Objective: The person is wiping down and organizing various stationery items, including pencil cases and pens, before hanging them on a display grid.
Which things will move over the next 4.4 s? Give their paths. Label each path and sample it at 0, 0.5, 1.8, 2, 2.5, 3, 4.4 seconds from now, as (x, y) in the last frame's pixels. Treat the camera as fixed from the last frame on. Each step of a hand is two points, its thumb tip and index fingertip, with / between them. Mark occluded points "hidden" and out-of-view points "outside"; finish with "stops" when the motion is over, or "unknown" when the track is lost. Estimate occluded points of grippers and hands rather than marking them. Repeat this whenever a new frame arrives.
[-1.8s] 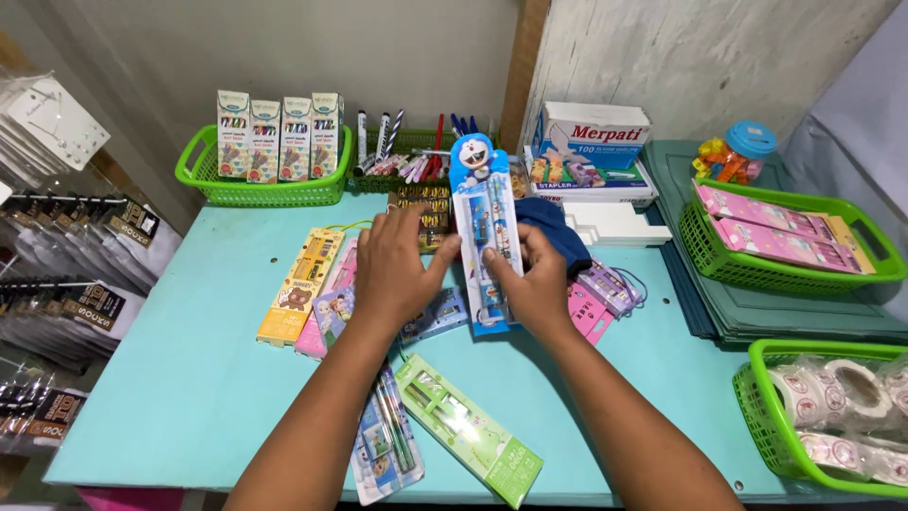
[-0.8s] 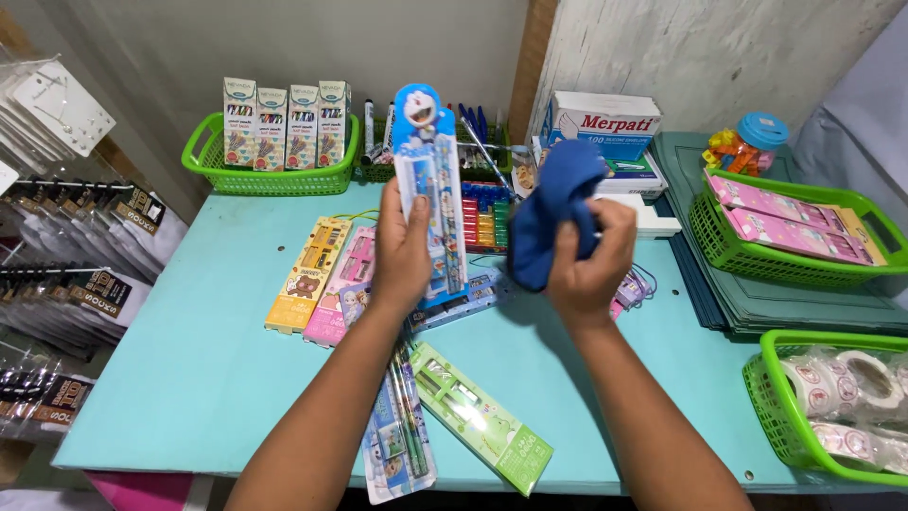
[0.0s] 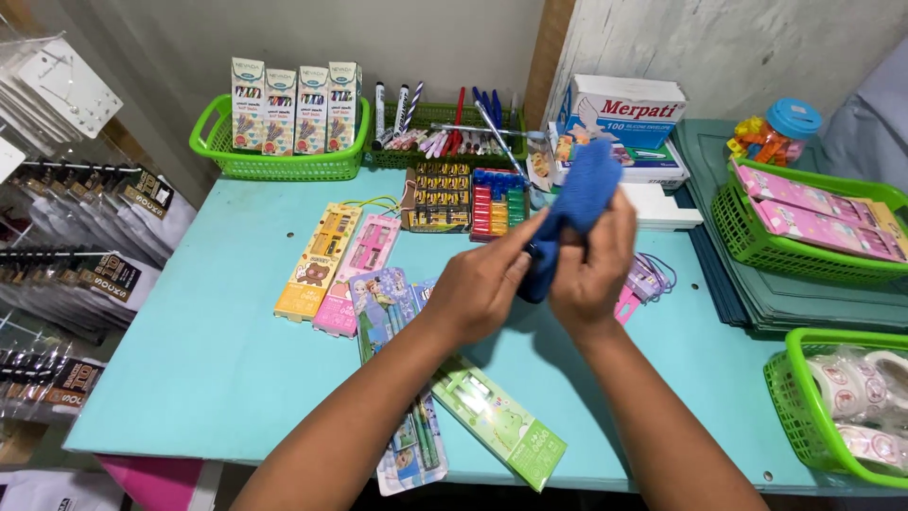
blue Doraemon stationery pack: (542, 227) (522, 186) (534, 196) (563, 215) (538, 202) (514, 184) (531, 200)
dark blue cloth: (570, 213) (526, 223) (533, 232) (577, 220) (543, 226) (510, 235) (531, 232)
left hand: (526, 258)/(542, 206) (498, 225)/(507, 174) (508, 238)/(518, 189) (534, 265)/(555, 212) (513, 246)/(527, 194) (487, 232)/(493, 185) (507, 250)/(517, 204)
right hand: (578, 227)/(583, 193) (540, 240)/(537, 212) (546, 252)/(543, 221) (579, 235)/(578, 208) (555, 240)/(554, 210) (522, 260)/(520, 230) (541, 256)/(544, 224)

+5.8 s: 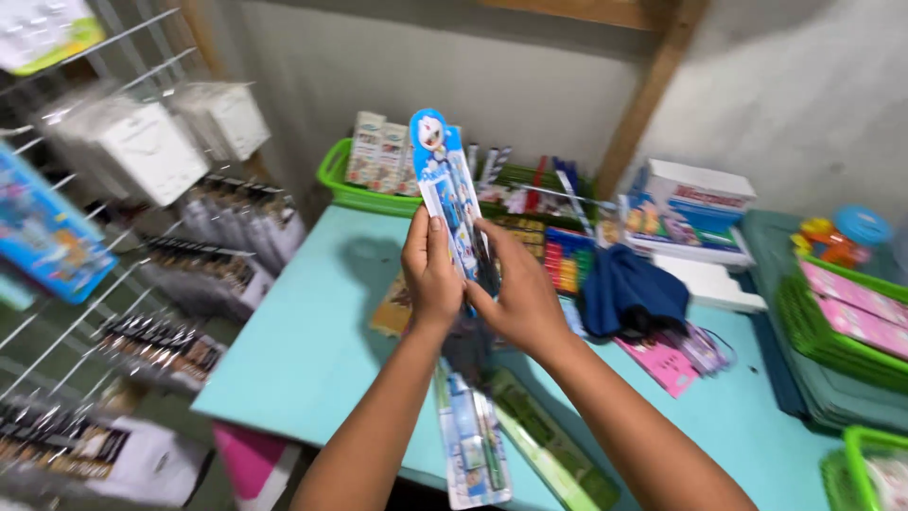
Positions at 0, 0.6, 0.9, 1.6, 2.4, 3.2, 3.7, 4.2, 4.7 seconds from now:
blue Doraemon stationery pack: (454, 210) (136, 202) (108, 211) (10, 190) outside hidden hidden hidden hidden
dark blue cloth: (631, 294) (631, 294) (631, 294) (631, 294) (631, 294) (631, 294) (630, 288) (662, 267) (545, 312)
lilac Frozen stationery pack: (468, 419) (468, 419) (468, 419) (468, 419) (468, 419) (468, 419) (503, 342) (555, 283) (582, 327)
left hand: (435, 219)/(450, 204) (157, 241)/(142, 226) (117, 245)/(103, 225) (43, 237)/(11, 218) (178, 265)/(118, 247) (520, 327)/(510, 287) (533, 272)/(512, 261) (507, 213)/(491, 234) (554, 237)/(539, 246)
right hand: (464, 286)/(480, 219) (196, 302)/(190, 205) (178, 304)/(164, 207) (104, 293)/(88, 201) (257, 282)/(249, 225) (545, 329)/(553, 299) (619, 291)/(674, 252) (688, 266)/(691, 267) (552, 335)/(561, 279)

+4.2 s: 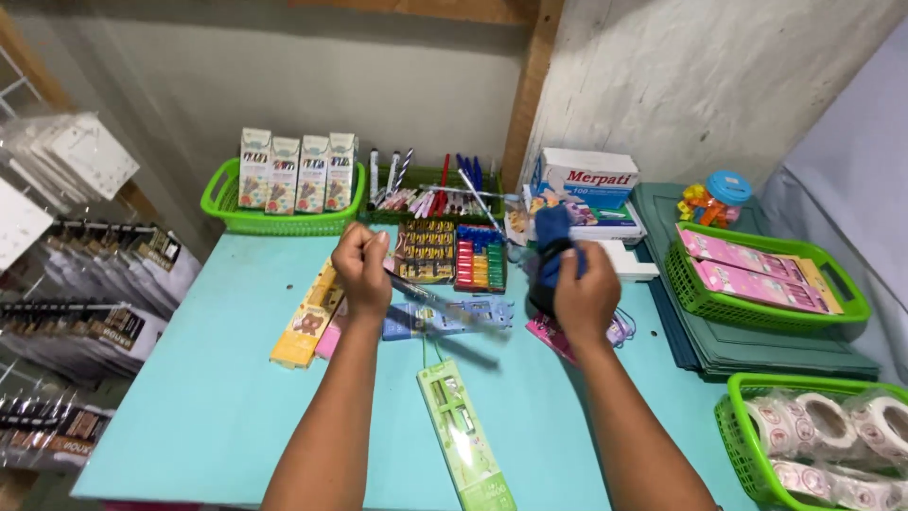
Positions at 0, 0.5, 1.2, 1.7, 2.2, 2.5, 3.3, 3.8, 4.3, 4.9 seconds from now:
dark blue cloth: (553, 255) (451, 323) (458, 300) (551, 269) (453, 317) (533, 307) (550, 259) (457, 294) (508, 297) (565, 270)
lilac Frozen stationery pack: (433, 298) (450, 340) (441, 254) (542, 266) (448, 257) (551, 279) (514, 276) (440, 219) (529, 243) (554, 270)
left hand: (381, 234)/(370, 258) (419, 253)/(413, 263) (422, 241)/(431, 210) (521, 300)/(534, 252) (433, 263)/(438, 212) (527, 310)/(538, 261) (512, 286)/(500, 269) (429, 243)/(441, 212) (496, 274)/(510, 241) (526, 301)/(539, 268)
right hand: (565, 254)/(570, 253) (445, 349)/(451, 288) (464, 328)/(468, 281) (525, 298)/(544, 255) (466, 347)/(465, 300) (530, 311)/(540, 271) (528, 277)/(564, 241) (466, 330)/(465, 284) (518, 309)/(522, 278) (564, 269)/(585, 255)

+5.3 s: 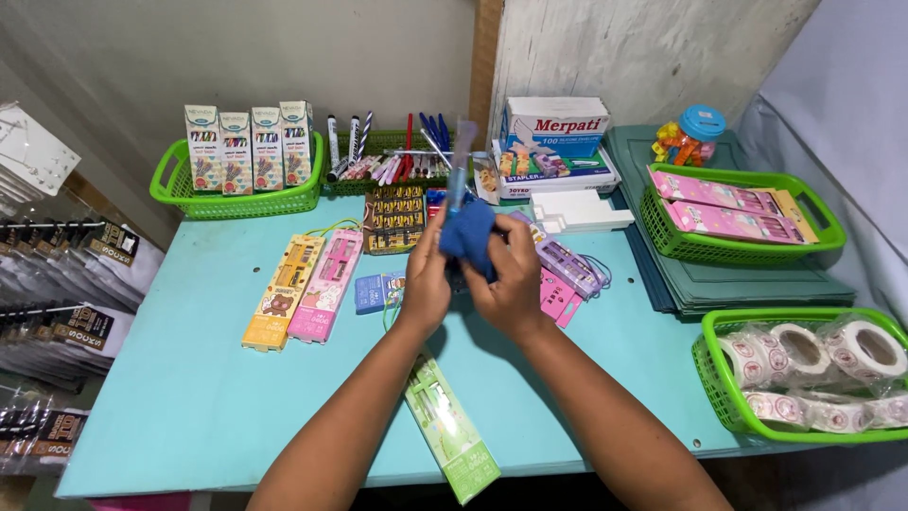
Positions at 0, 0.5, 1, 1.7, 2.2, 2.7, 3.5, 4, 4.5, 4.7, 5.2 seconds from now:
dark blue cloth: (470, 238) (423, 290) (495, 247) (449, 298) (501, 235) (530, 248) stops
lilac Frozen stationery pack: (457, 199) (357, 195) (477, 213) (349, 193) (381, 192) (463, 212) outside outside outside outside outside
left hand: (438, 234)/(448, 205) (331, 209)/(372, 180) (464, 244)/(465, 204) (323, 207)/(366, 176) (353, 202)/(392, 173) (437, 231)/(446, 220) outside outside outside outside outside
right hand: (464, 260)/(477, 234) (424, 320)/(430, 297) (489, 248)/(493, 229) (450, 306)/(437, 288) (495, 241)/(507, 203) (467, 247)/(482, 222) (17, 405)/outside outside outside outside (157, 320)/(122, 265)

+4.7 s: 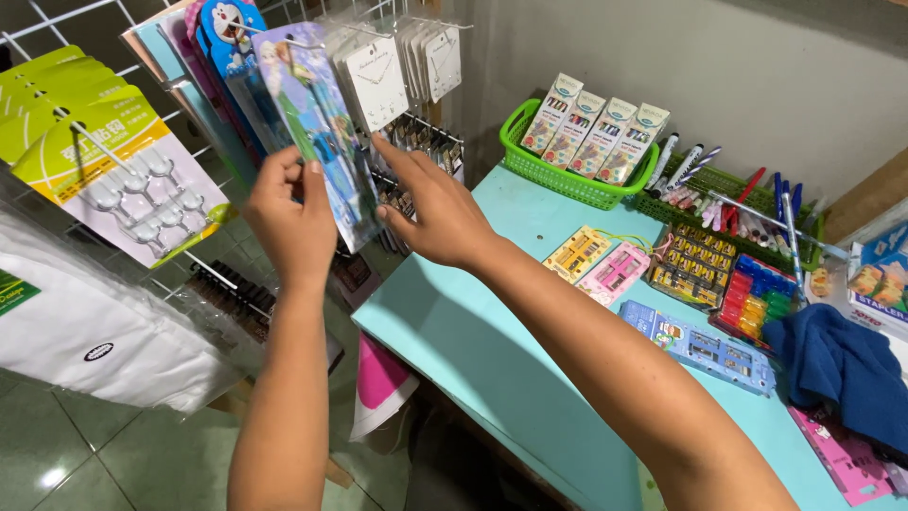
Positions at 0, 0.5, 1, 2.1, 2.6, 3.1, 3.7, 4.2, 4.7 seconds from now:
dark blue cloth: (846, 369) (846, 369) (846, 369) (894, 350) (747, 335) (771, 361) (827, 353) (831, 360) (864, 365)
lilac Frozen stationery pack: (321, 135) (444, 196) stops
light green pencil pack: (650, 490) (650, 490) (650, 490) (681, 356) (704, 278) (734, 308) (748, 281) (725, 275) (669, 254)
left hand: (313, 163)/(307, 150) (300, 158)/(259, 137) (669, 407)/(684, 360) (699, 337)/(700, 279) (721, 241)/(735, 226) (742, 253)/(795, 258) (760, 269)/(746, 213) (719, 237)/(680, 188) (645, 205)/(690, 199)
right hand: (383, 214)/(376, 131) (525, 228)/(531, 174) (775, 338)/(787, 325) (881, 351)/outside (735, 361)/(764, 337) (745, 373)/(762, 346) (748, 367)/(788, 322) (763, 346)/(781, 317) (754, 359)/(775, 332)

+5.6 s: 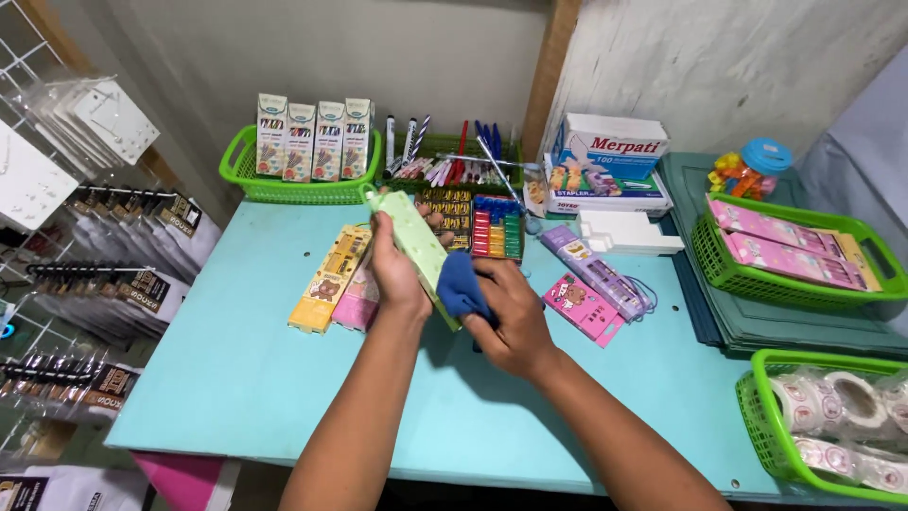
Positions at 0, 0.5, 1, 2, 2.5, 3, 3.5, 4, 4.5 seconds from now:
dark blue cloth: (463, 288) (500, 269) (468, 311) stops
light green pencil pack: (420, 255) (424, 252) (426, 254) (429, 250) (425, 246) (459, 253) (437, 279) (378, 279) (222, 210)
left hand: (377, 215)/(391, 189) (370, 212)/(407, 188) (371, 214)/(403, 183) (369, 216)/(390, 211) (387, 206)/(369, 198) (362, 206)/(378, 203) (338, 187)/(355, 194) (333, 150)/(332, 166) (175, 222)/(186, 223)
right hand: (473, 312)/(471, 274) (502, 271)/(521, 236) (468, 302)/(472, 315) (483, 286)/(472, 257) (494, 277)/(471, 262) (503, 276)/(499, 260) (475, 298)/(481, 284) (341, 195)/(353, 196) (118, 70)/(126, 75)

